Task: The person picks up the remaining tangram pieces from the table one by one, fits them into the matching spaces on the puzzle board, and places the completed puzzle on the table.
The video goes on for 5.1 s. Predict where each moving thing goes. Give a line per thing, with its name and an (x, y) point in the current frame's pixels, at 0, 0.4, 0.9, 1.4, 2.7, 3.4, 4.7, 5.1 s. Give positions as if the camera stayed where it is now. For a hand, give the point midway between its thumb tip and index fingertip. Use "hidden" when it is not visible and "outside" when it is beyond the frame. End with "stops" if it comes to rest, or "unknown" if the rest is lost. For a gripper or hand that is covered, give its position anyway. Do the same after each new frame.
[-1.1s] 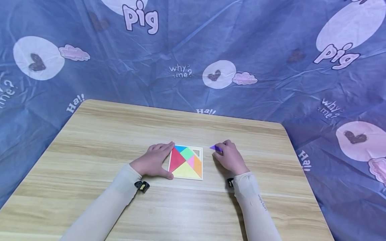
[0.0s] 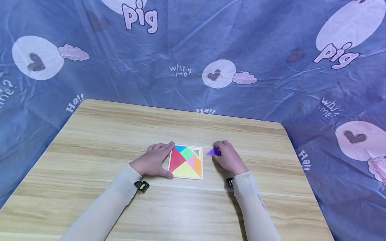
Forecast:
purple triangle tangram piece: (215, 152) (215, 153) (214, 153) (214, 153) (214, 151) (212, 152) (211, 146) (209, 143)

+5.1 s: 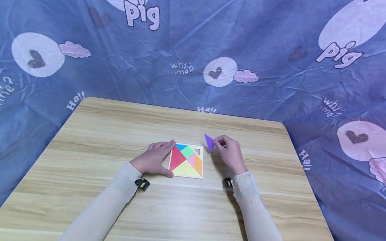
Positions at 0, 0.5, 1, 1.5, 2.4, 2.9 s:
purple triangle tangram piece: (209, 142) (204, 142) (200, 146) (199, 148) stops
right hand: (218, 143) (212, 143) (209, 146) (207, 148) (204, 149) (203, 150)

